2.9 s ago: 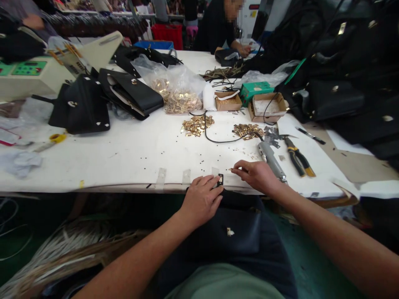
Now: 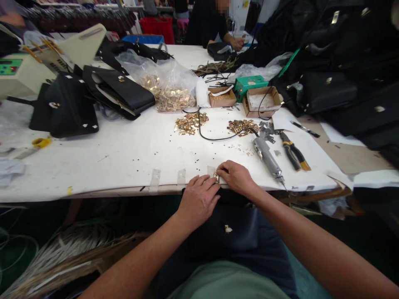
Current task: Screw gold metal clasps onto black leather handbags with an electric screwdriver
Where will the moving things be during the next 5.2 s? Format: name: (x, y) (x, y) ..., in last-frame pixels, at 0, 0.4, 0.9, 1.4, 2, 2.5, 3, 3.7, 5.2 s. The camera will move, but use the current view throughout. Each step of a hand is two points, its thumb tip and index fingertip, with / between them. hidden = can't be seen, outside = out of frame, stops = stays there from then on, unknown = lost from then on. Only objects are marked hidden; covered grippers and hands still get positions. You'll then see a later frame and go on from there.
gray electric screwdriver: (268, 159) (268, 159) (273, 157) (283, 135) (288, 120) (283, 121) (261, 138) (239, 149) (243, 139)
right hand: (219, 171)/(218, 174) (219, 170)/(217, 173) (257, 158)/(261, 149) (284, 139)/(278, 137) (274, 118)/(272, 123) (267, 118)/(266, 126) (250, 130)/(250, 139) (227, 142)/(229, 151) (230, 135)/(230, 146)

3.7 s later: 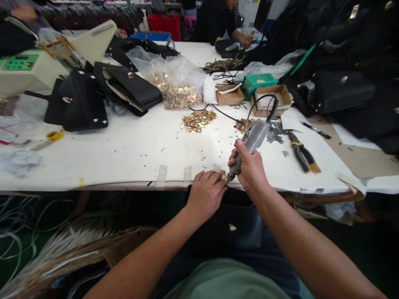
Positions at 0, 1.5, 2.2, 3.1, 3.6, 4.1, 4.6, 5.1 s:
gray electric screwdriver: (249, 147) (254, 138) (239, 143) (251, 139) (342, 122) (374, 133) (333, 122) (295, 121)
left hand: (226, 188)/(229, 182) (227, 190)/(227, 183) (227, 190)/(227, 182) (219, 187)/(228, 182) (217, 189)/(228, 185) (218, 189)/(228, 187) (219, 188)/(228, 183) (220, 184)/(228, 180)
right hand: (237, 139)/(238, 149) (240, 132)/(239, 144) (219, 150)/(224, 157) (233, 136)/(231, 145) (349, 99)/(313, 119) (390, 108)/(339, 123) (312, 119)/(302, 133) (279, 115)/(277, 124)

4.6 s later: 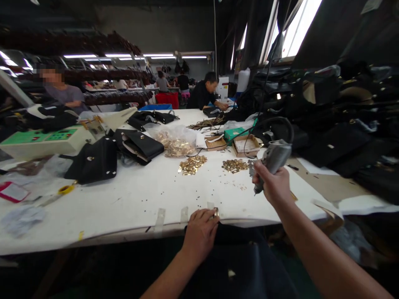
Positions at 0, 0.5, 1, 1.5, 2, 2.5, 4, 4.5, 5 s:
gray electric screwdriver: (271, 164) (260, 162) (255, 162) (251, 171) (239, 187) (238, 188) (238, 188) (238, 184) (235, 185)
left hand: (215, 226)/(222, 221) (215, 223)/(222, 217) (217, 221)/(222, 216) (222, 225)/(223, 219) stops
right hand: (256, 164)/(257, 172) (248, 160)/(250, 165) (245, 158)/(247, 165) (243, 164)/(243, 171) (231, 180)/(233, 188) (229, 182)/(232, 190) (231, 182)/(232, 189) (228, 179)/(231, 187) (223, 184)/(225, 192)

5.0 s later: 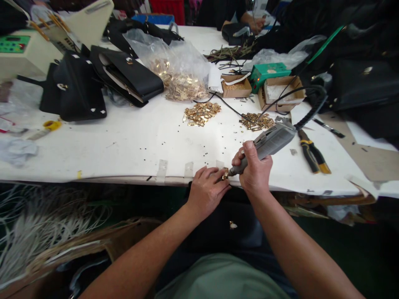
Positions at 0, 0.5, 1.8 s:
gray electric screwdriver: (265, 146) (250, 149) (251, 160)
right hand: (246, 142)/(245, 152) (224, 156)/(229, 165) (251, 164)/(252, 153)

